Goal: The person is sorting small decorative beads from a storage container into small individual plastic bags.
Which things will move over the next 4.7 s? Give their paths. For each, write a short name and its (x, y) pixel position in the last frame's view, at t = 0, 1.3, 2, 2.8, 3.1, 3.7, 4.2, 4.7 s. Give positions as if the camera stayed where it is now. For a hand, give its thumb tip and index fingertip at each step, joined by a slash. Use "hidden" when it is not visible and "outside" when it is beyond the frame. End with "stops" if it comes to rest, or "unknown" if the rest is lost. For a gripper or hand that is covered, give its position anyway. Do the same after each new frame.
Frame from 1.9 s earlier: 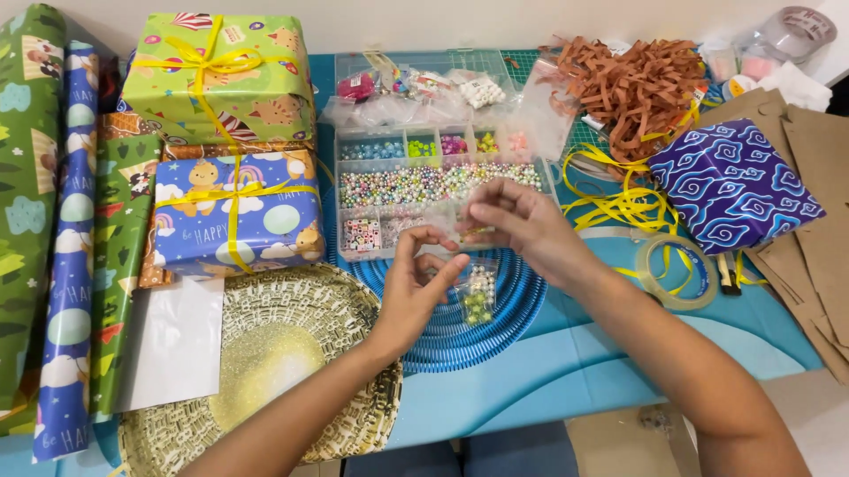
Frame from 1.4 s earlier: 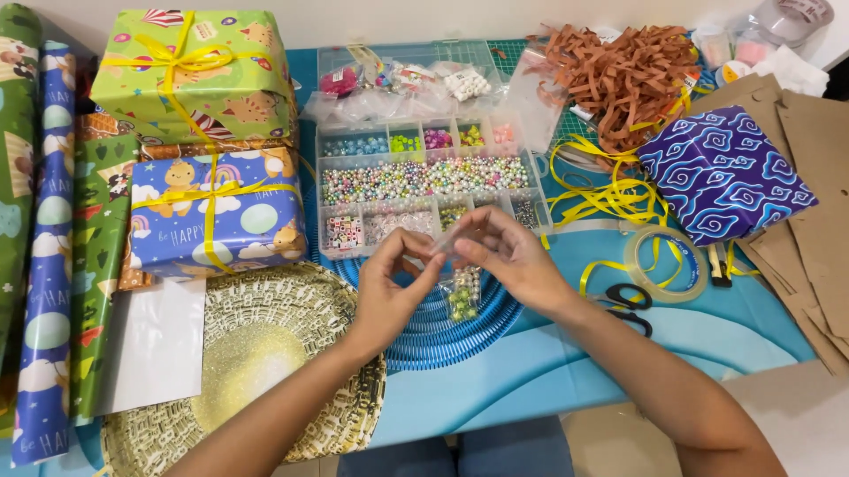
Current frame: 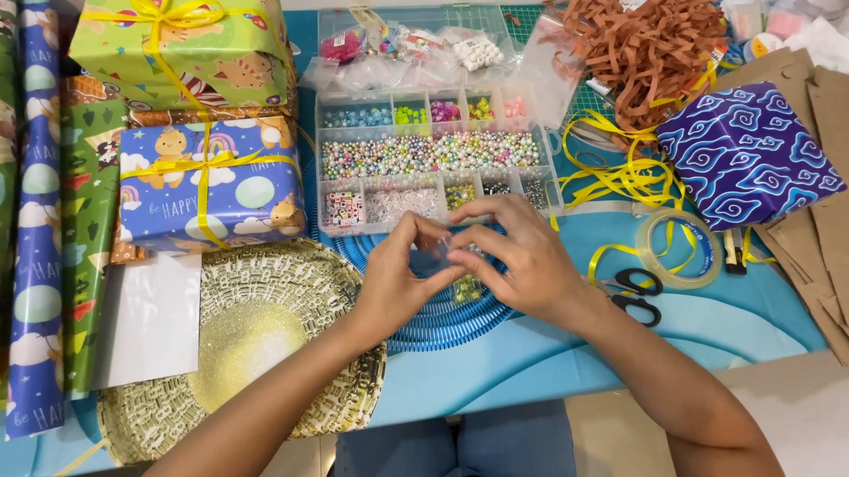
small clear plastic bag: (438, 252) (464, 293) (471, 319) stops
left hand: (470, 267)/(444, 239) (461, 269)/(491, 270) (471, 304)/(504, 315) stops
right hand: (452, 250)/(452, 247) (342, 198)/(329, 206) (320, 243)/(337, 213) (330, 237)/(332, 207) (338, 237)/(332, 213) (336, 235)/(330, 208) (336, 235)/(335, 220) (338, 236)/(340, 218)

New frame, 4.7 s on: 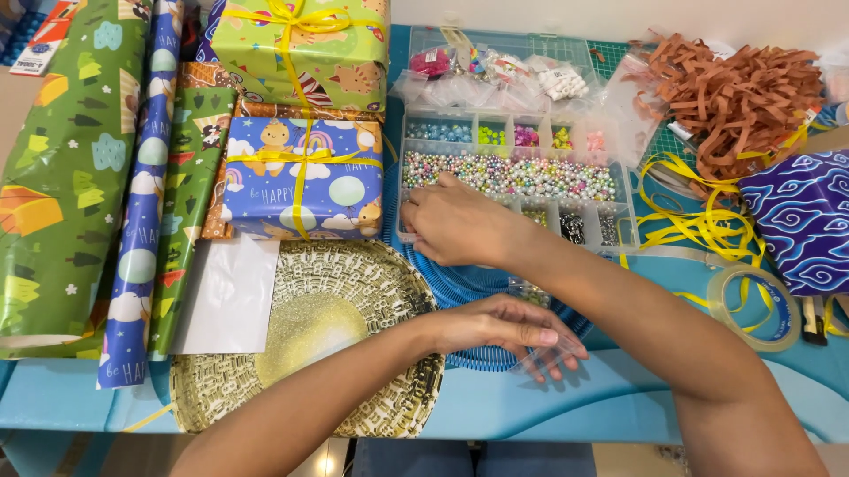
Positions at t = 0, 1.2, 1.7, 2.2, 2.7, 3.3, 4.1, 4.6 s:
small clear plastic bag: (549, 355) (550, 349) (549, 351) (548, 352) (547, 352) (546, 349) (537, 307) (533, 295)
pinch of pink letter beads: hidden hidden hidden hidden (416, 232) (416, 232) (552, 240) (561, 267)
left hand: (554, 338)/(581, 352) (553, 335)/(580, 347) (554, 335)/(581, 348) (555, 339)/(581, 349) (555, 339)/(581, 351) (553, 333)/(580, 347) (540, 285)/(569, 296) (532, 270)/(559, 279)
right hand: (413, 245)/(416, 227) (422, 259)/(418, 234) (422, 260)/(416, 236) (421, 260)/(417, 234) (411, 252)/(412, 235) (415, 235)/(413, 229) (552, 242)/(547, 231) (566, 263)/(557, 255)

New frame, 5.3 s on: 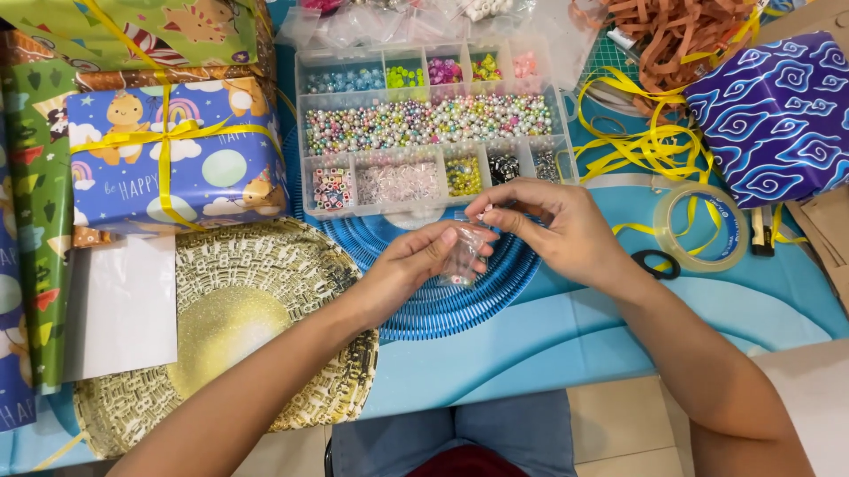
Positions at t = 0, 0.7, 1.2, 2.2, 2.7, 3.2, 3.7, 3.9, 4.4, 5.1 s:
small clear plastic bag: (462, 256) (458, 253) (458, 254) (459, 254) (454, 253) (474, 217) (473, 217) (476, 234) (458, 253) (457, 244)
pinch of pink letter beads: (486, 211) (472, 218) (474, 217) (455, 270) (450, 270) (470, 227) (471, 230) (474, 246) (457, 270) (450, 258)
left hand: (453, 227)/(490, 234) (448, 226)/(485, 234) (449, 226)/(485, 226) (447, 226)/(484, 226) (444, 219)/(478, 212) (430, 206)/(470, 207) (472, 245)/(457, 207) (475, 242)/(466, 209) (450, 218)/(487, 231) (436, 213)/(473, 211)
right hand: (483, 212)/(470, 204) (474, 217)/(457, 207) (470, 222)/(459, 206) (468, 222)/(442, 215) (460, 239)/(462, 233) (486, 196)/(495, 198) (483, 198)/(485, 210) (478, 205)/(491, 208) (471, 226)/(471, 235) (411, 168)/(396, 170)

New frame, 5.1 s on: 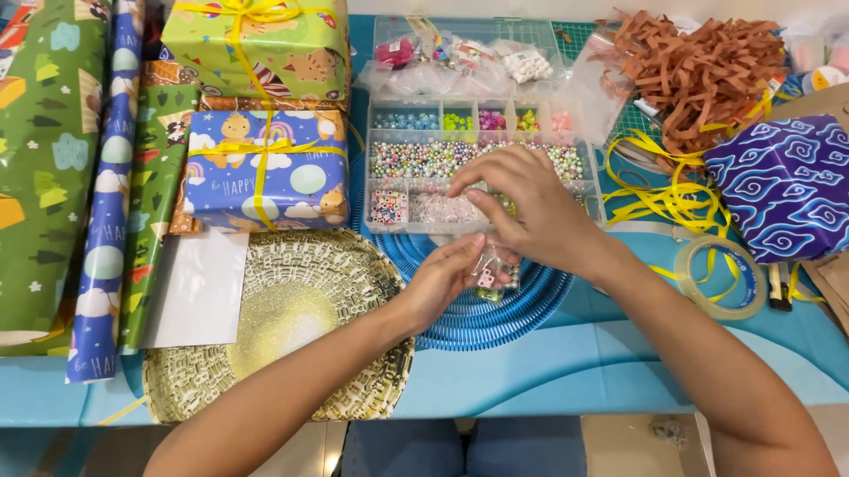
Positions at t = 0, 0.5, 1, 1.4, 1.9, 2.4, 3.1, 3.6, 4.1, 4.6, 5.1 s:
pinch of pink letter beads: hidden hidden hidden hidden hidden hidden hidden (385, 218) (392, 184) (510, 216) (507, 226)
left hand: (479, 236)/(509, 240) (489, 258)/(509, 247) (493, 253)/(510, 233) (492, 263)/(514, 244) (492, 257)/(509, 245) (494, 252)/(508, 246) (489, 249)/(508, 241) (486, 240)/(510, 245) stops
right hand: (468, 193)/(454, 194) (411, 240)/(399, 205) (403, 241)/(385, 206) (403, 225)/(388, 204) (404, 228)/(392, 211) (400, 230)/(390, 211) (372, 233)/(387, 225) (380, 231)/(390, 224) (392, 193)/(393, 188) (509, 220)/(504, 207) (503, 229)/(498, 217)

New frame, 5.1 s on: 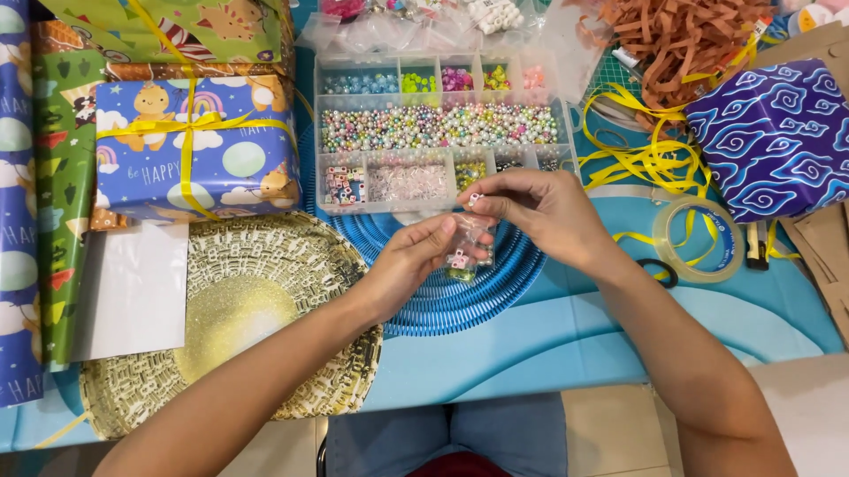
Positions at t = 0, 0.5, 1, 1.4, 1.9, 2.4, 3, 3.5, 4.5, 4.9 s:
small clear plastic bag: (466, 245) (467, 245) (465, 243) (463, 243) (461, 242) (462, 242) (457, 244) (478, 233) (475, 226) (484, 229)
left hand: (451, 216)/(485, 216) (452, 219)/(487, 218) (446, 215)/(481, 216) (445, 215)/(481, 215) (447, 216)/(481, 215) (449, 215)/(481, 213) (449, 213)/(480, 223) (441, 206)/(479, 205) (475, 243)/(469, 213) (471, 234)/(473, 222)
right hand: (471, 203)/(464, 189) (475, 198)/(465, 186) (468, 206)/(460, 194) (466, 206)/(460, 193) (470, 210)/(460, 195) (472, 211)/(456, 199) (462, 232)/(463, 220) (476, 195)/(499, 200) (479, 191)/(484, 197) (478, 213)/(484, 204)

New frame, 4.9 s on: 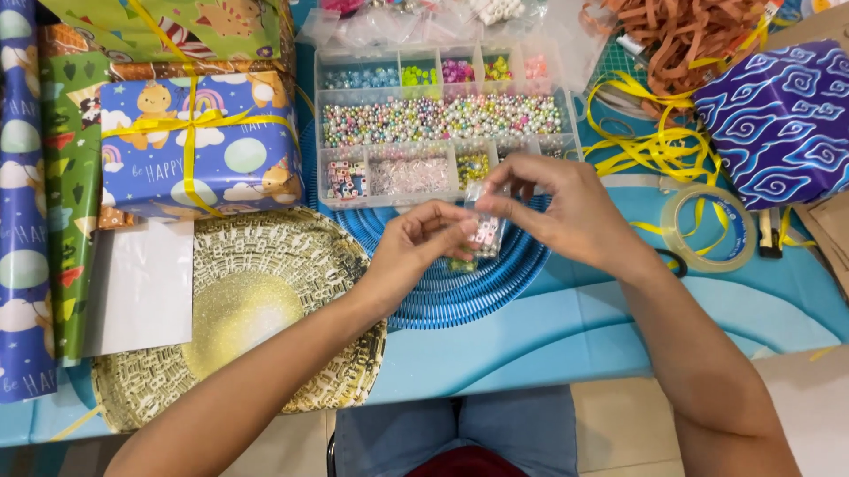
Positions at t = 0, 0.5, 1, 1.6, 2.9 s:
small clear plastic bag: (484, 223) (470, 221) (476, 226) (477, 227) (473, 236)
right hand: (477, 205)/(483, 197) (470, 194)/(475, 188) (470, 201)/(472, 198) (469, 202)/(472, 198) (464, 208)/(467, 204)

